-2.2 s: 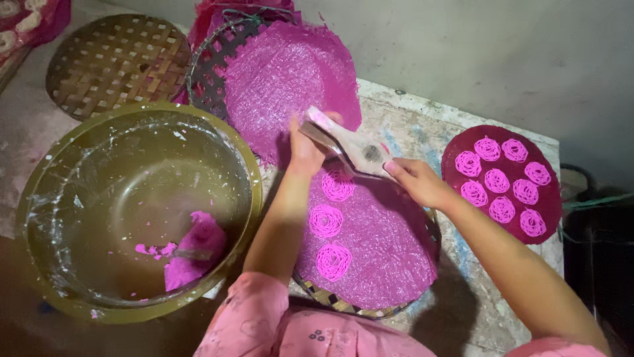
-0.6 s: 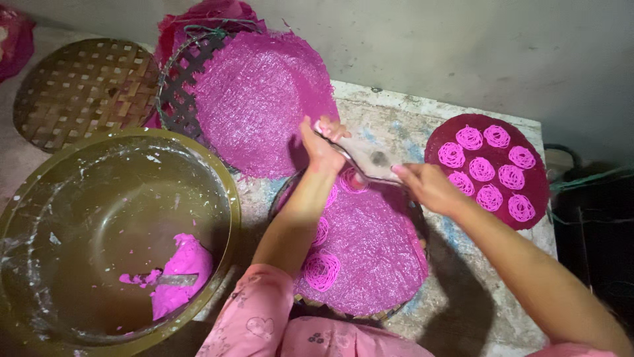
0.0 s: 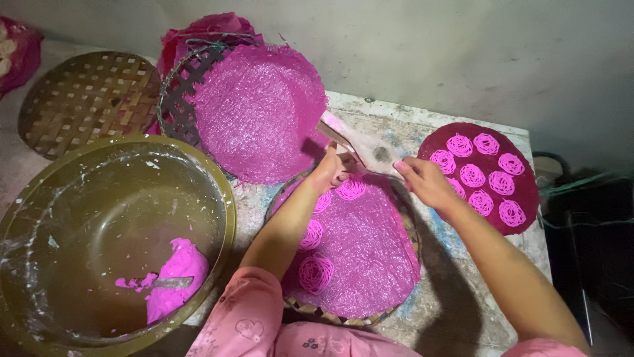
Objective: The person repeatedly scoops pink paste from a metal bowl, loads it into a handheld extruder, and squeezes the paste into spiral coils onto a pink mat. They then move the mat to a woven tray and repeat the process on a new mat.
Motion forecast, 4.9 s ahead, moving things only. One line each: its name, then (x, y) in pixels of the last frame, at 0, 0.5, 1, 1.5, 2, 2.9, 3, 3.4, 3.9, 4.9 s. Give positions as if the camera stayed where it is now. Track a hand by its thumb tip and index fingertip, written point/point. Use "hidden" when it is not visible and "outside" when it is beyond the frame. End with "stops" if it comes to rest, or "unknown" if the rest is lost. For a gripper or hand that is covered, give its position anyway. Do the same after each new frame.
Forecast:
wooden hand press extruder: (372, 155) (391, 147) (269, 268) (132, 341) (139, 259) (94, 247) (92, 252) (89, 250) (37, 281) (37, 285)
metal spatula knife: (172, 283) (172, 283) (172, 283) (172, 283) (172, 283) (172, 283) (172, 283) (172, 283) (179, 275) (175, 261)
left hand: (338, 127)/(369, 155) (343, 181)/(353, 152) (301, 321)/(324, 304) (112, 340)/(142, 307) (149, 285)/(170, 275) (109, 263)/(99, 243) (110, 267)/(95, 244) (106, 260)/(82, 235) (58, 279)/(34, 257) (70, 277)/(24, 253)
right hand: (397, 163)/(404, 179) (412, 162)/(416, 181) (334, 304)/(354, 258) outside (163, 237)/(133, 219) (109, 263)/(99, 254) (117, 254)/(109, 236) (147, 232)/(131, 226) (206, 276)/(210, 265) (207, 263)/(211, 257)

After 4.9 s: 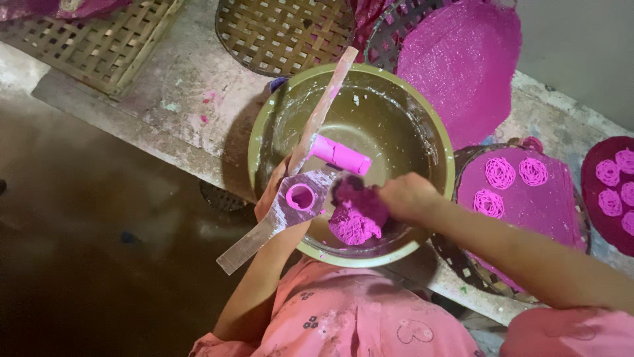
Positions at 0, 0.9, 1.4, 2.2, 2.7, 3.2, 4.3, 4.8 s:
wooden hand press extruder: (302, 185) (354, 174) (354, 164) (335, 155) (338, 157) (339, 157) (293, 109) (466, 242)
metal spatula knife: (365, 196) (413, 178) (398, 194) (393, 172) (377, 178) (372, 180) (377, 216) (382, 217)
left hand: (326, 186)/(300, 153) (353, 192)/(352, 151) (353, 177)/(360, 147) (340, 161)/(338, 132) (346, 167)/(348, 132) (341, 165)/(341, 132) (301, 145)/(303, 137) (438, 255)/(432, 227)
right hand: (395, 206)/(394, 202) (433, 189)/(429, 177) (458, 218)/(437, 194) (456, 208)/(444, 188) (415, 203)/(402, 184) (413, 209)/(404, 186) (385, 220)/(378, 200) (579, 263)/(615, 186)

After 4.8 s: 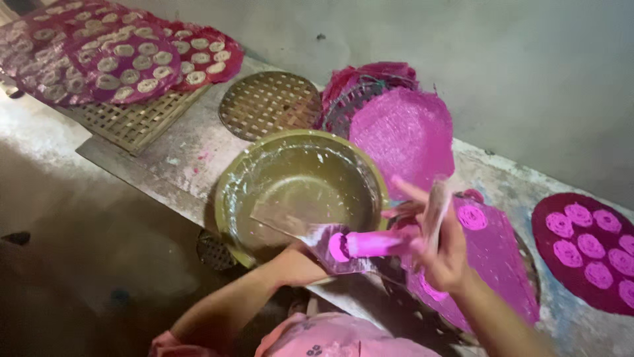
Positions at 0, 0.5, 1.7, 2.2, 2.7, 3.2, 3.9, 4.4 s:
wooden hand press extruder: (362, 245) (445, 268) (546, 290) (501, 285) (489, 277) (494, 266) (508, 262) (505, 253)
pink mat with paste coils: (480, 260) (480, 260) (467, 265) (484, 263) stops
left hand: (357, 270)/(355, 247) (424, 287)/(429, 261) (415, 238)/(403, 215) (449, 224)/(467, 216) (423, 212)/(433, 217) (428, 205)/(439, 209) (428, 276)/(429, 250) (441, 187)/(462, 201)
right hand: (418, 242)/(431, 182) (510, 313)/(478, 244) (560, 346)/(520, 315) (549, 314)/(510, 325) (526, 296)/(514, 331) (526, 288)/(524, 327) (548, 290)/(518, 308) (537, 273)/(523, 304)

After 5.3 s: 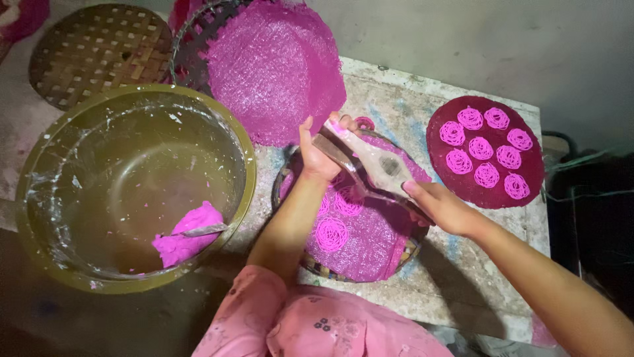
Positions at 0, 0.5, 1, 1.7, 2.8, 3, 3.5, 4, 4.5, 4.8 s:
wooden hand press extruder: (378, 171) (396, 161) (396, 236) (383, 228) (418, 214) (403, 215) (399, 189) (406, 183) (428, 178) (384, 194)
left hand: (310, 113)/(336, 121) (343, 156)/(341, 139) (317, 158)/(347, 164) (306, 159)/(327, 180) (355, 209)/(363, 191) (335, 145)/(360, 159) (333, 132)/(351, 152) (346, 129)/(371, 142) (385, 188)/(381, 174) (373, 217)/(394, 185)
right hand: (409, 184)/(412, 211) (419, 181)/(414, 201) (435, 241)/(416, 267) (415, 247)/(420, 274) (445, 237)/(439, 261) (432, 225)/(432, 254) (424, 207)/(426, 219) (436, 200)/(439, 213) (446, 199)/(447, 214) (412, 234)/(416, 219)

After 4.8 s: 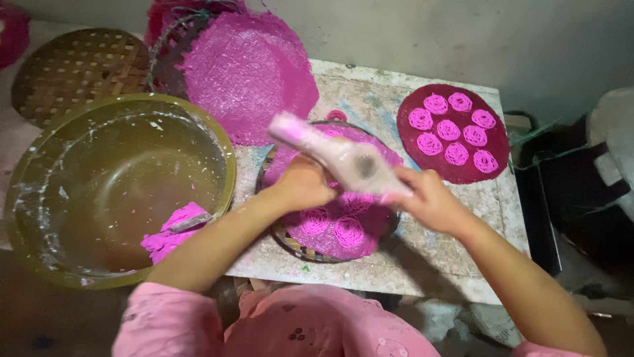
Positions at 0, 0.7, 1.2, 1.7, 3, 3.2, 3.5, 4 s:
wooden hand press extruder: (352, 167) (147, 248) (103, 190) (118, 199) (97, 197) (106, 203) (101, 204) (99, 203)
plain pink mesh mat: (250, 78) (250, 78) (250, 78) (243, 74) hidden hidden (336, 185) (351, 191)
left hand: (344, 188)/(358, 155) (114, 267)/(125, 242) (137, 224)/(153, 223) (126, 225)/(133, 213) (109, 222)/(116, 208) (114, 227)/(116, 218) stops
right hand: (381, 200)/(385, 188) (228, 257)/(242, 247) (133, 104)/(100, 81) (245, 93)/(270, 85) unknown

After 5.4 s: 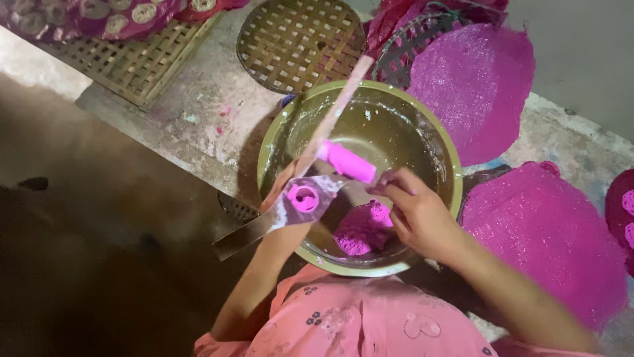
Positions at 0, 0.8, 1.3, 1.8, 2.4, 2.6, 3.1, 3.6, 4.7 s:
wooden hand press extruder: (307, 186) (304, 195) (307, 189) (342, 194) (322, 171) (324, 177) (333, 174) (324, 152) (483, 249)
metal spatula knife: (381, 228) (369, 218) (394, 254) (386, 194) (353, 185) (347, 190) (359, 184) (352, 165) hidden
left hand: (333, 192)/(322, 164) (323, 193)/(300, 167) (326, 195)/(307, 167) (349, 209)/(342, 173) (333, 192)/(333, 176) (333, 188)/(329, 165) (341, 188)/(339, 167) (336, 162)/(322, 128) (428, 277)/(449, 265)
right hand: (391, 215)/(375, 199) (387, 221)/(391, 221) (426, 260)/(415, 253) (409, 207)/(405, 197) (403, 216)/(388, 194) (386, 214)/(371, 192) (410, 201)/(383, 177) (378, 193)/(366, 167) (601, 255)/(550, 168)

